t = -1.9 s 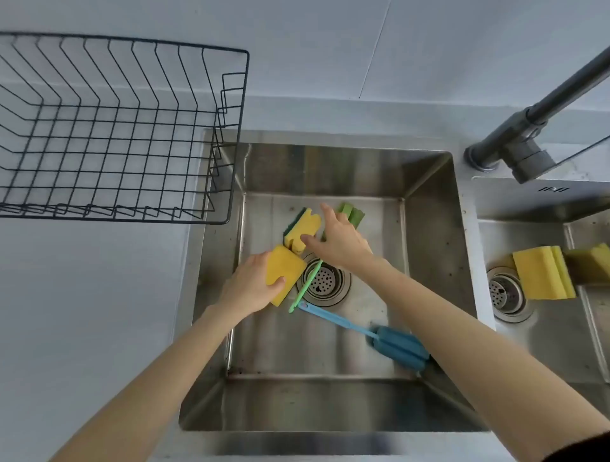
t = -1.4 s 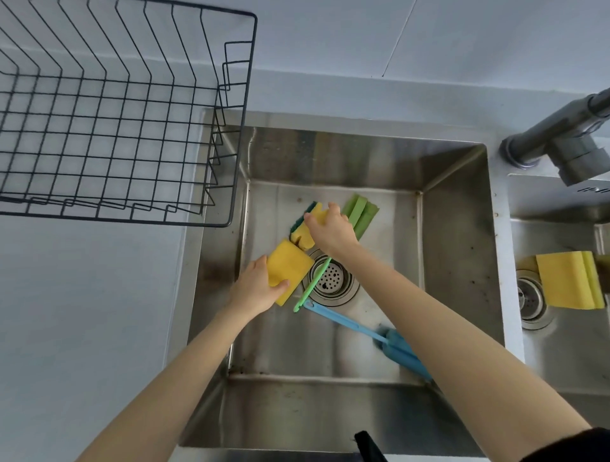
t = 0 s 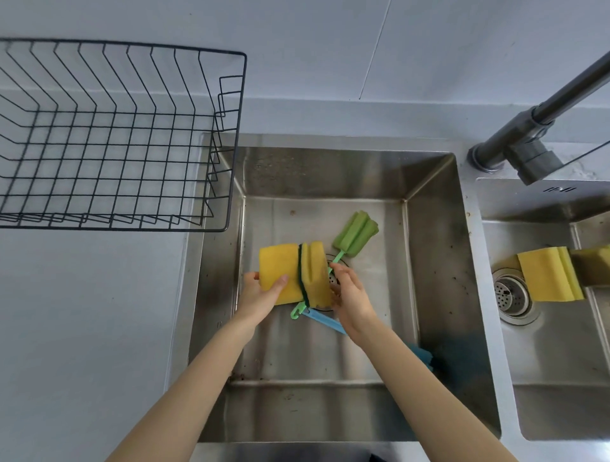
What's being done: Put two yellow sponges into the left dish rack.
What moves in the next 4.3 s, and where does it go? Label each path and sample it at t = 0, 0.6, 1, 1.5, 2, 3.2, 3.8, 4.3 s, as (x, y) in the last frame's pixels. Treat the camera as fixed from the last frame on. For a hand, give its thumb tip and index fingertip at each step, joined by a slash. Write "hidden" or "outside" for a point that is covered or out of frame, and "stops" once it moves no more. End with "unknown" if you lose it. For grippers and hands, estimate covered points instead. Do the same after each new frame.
yellow sponge: (280, 273) (281, 275) (291, 288) (251, 320) (115, 306) (24, 114) (44, 122) (60, 117)
stained yellow sponge: (315, 275) (318, 273) (341, 271) (337, 279) (275, 256) (160, 121) (172, 119) (183, 120)
left hand: (286, 272)/(264, 271) (286, 275)/(263, 270) (287, 285)/(266, 273) (252, 309)/(229, 283) (131, 289)/(111, 254) (44, 114)/(36, 109) (60, 122)/(54, 119) (74, 116)/(69, 114)
right hand: (330, 270)/(324, 266) (326, 278)/(320, 284) (348, 283)/(352, 274) (341, 294)/(354, 276) (282, 274)/(295, 254) (163, 119)/(190, 117) (168, 139)/(175, 100) (199, 148)/(164, 101)

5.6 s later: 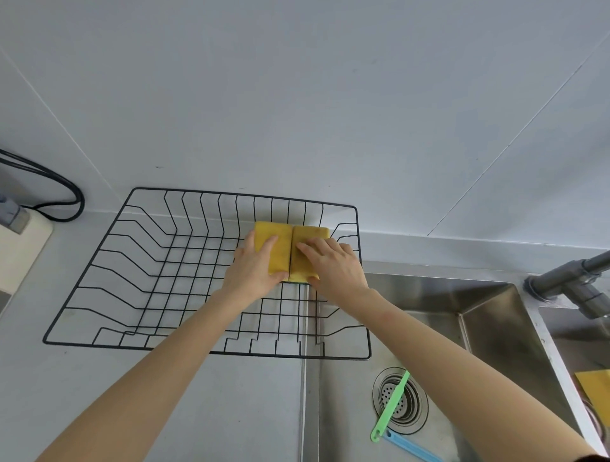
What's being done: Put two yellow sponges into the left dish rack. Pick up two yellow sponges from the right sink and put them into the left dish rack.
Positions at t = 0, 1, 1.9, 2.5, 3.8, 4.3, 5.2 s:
left hand: (288, 271)/(274, 231) (315, 286)/(301, 235) (485, 415)/(448, 344) outside/(520, 379) outside outside outside/(598, 387)
right hand: (308, 273)/(299, 238) (351, 295)/(354, 251) (533, 428)/(530, 359) outside outside outside outside

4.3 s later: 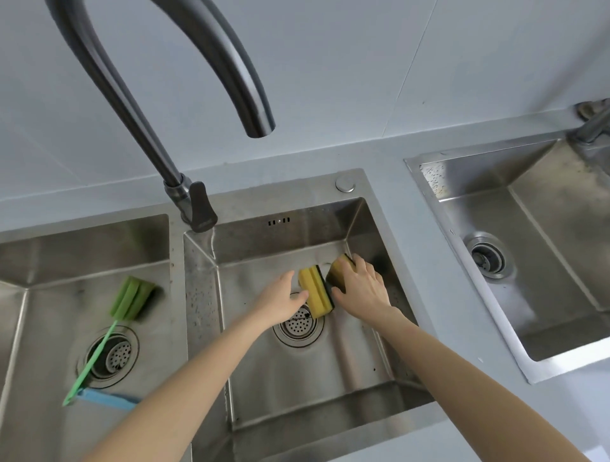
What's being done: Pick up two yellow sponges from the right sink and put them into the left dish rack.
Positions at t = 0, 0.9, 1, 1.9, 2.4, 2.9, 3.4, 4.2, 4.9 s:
yellow sponge: (315, 291) (318, 289) (319, 288) (291, 286) (253, 297) (158, 331) outside outside outside
brownish dirty yellow sponge: (340, 271) (336, 271) (337, 271) (329, 285) (303, 288) (233, 327) (52, 400) outside outside
left hand: (310, 290)/(293, 267) (314, 287)/(306, 286) (316, 289)/(307, 284) (292, 286)/(279, 283) (249, 301)/(238, 289) (139, 338)/(140, 321) outside outside outside
right hand: (334, 284)/(339, 257) (336, 276)/(338, 250) (335, 278)/(337, 252) (323, 283)/(340, 274) (311, 292)/(327, 289) (250, 334)/(264, 337) (78, 410)/(101, 408) outside/(14, 388) outside

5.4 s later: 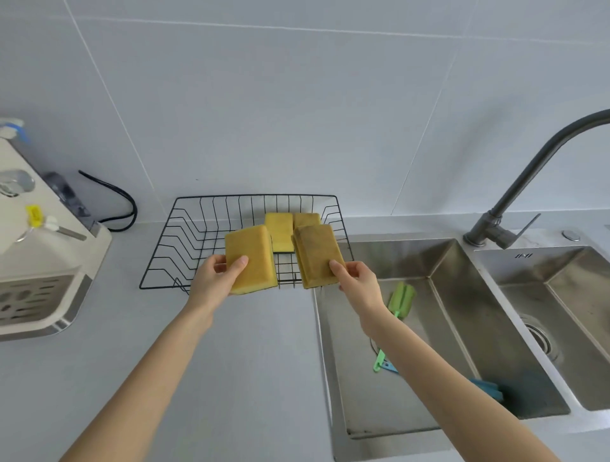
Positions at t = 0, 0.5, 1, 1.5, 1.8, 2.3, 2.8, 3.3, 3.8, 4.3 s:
yellow sponge: (251, 259) (208, 237) (201, 232) (196, 234) (195, 233) (206, 235) (216, 235) (221, 237) stops
brownish dirty yellow sponge: (318, 255) (262, 232) (243, 230) (245, 242) (240, 240) (246, 233) stops
left hand: (244, 254)/(233, 255) (199, 230)/(189, 234) (193, 223)/(184, 228) (186, 227)/(178, 230) (186, 225)/(178, 228) (198, 226)/(191, 231) (211, 229)/(198, 233) (225, 246)/(214, 221) (222, 245)/(215, 220) (229, 246)/(222, 221)
right hand: (333, 259)/(337, 267) (273, 231)/(282, 239) (250, 233)/(259, 241) (254, 257)/(262, 256) (244, 255)/(239, 232) (252, 249)/(241, 225) (254, 246)/(243, 223) (252, 247)/(242, 224) (254, 247)/(243, 225) (256, 249)/(247, 221)

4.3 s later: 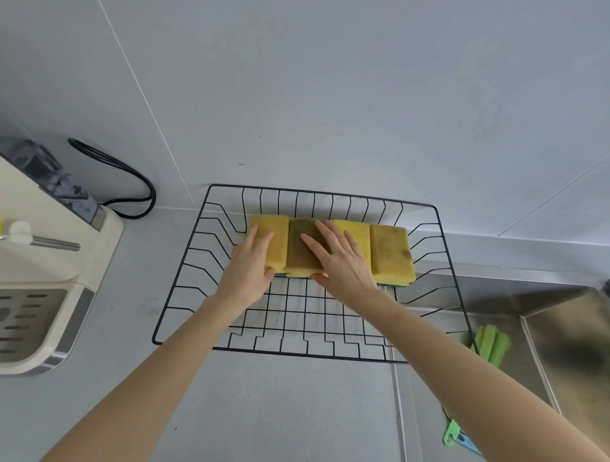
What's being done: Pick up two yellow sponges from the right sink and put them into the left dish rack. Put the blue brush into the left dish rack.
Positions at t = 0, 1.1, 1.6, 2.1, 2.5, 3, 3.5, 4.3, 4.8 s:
blue sponge brush: (470, 444) (470, 444) (470, 444) (470, 444) (470, 444) (470, 444) (475, 460) (477, 450) (484, 437)
left hand: (277, 266)/(269, 225) (312, 271)/(288, 212) (445, 333)/(420, 249) (609, 410)/(584, 323) outside/(596, 374) outside/(553, 406) outside/(514, 438) outside/(501, 442) outside
right hand: (313, 272)/(304, 230) (352, 283)/(360, 228) (494, 346)/(504, 279) outside outside (594, 454)/(580, 399) outside/(542, 453) outside outside

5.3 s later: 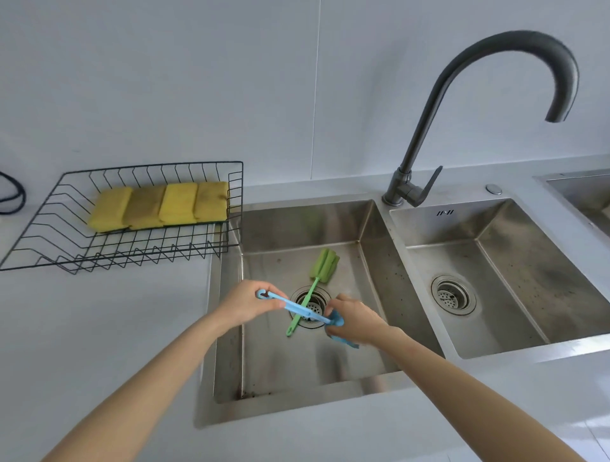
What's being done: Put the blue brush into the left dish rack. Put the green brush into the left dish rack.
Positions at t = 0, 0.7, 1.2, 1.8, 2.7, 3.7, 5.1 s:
blue sponge brush: (316, 316) (256, 293) (221, 254) (200, 213) (224, 208) (224, 210) (218, 213)
left hand: (287, 303)/(290, 302) (237, 312)/(239, 291) (200, 294)/(201, 266) (163, 242)/(169, 217) (192, 218)/(196, 204) (196, 216)/(188, 192) (293, 280)/(291, 267)
right hand: (325, 327)/(325, 313) (245, 279)/(246, 275) (217, 230)/(215, 230) (225, 164)/(223, 173) (255, 178)/(257, 176) (264, 193)/(278, 188) (321, 274)/(318, 256)

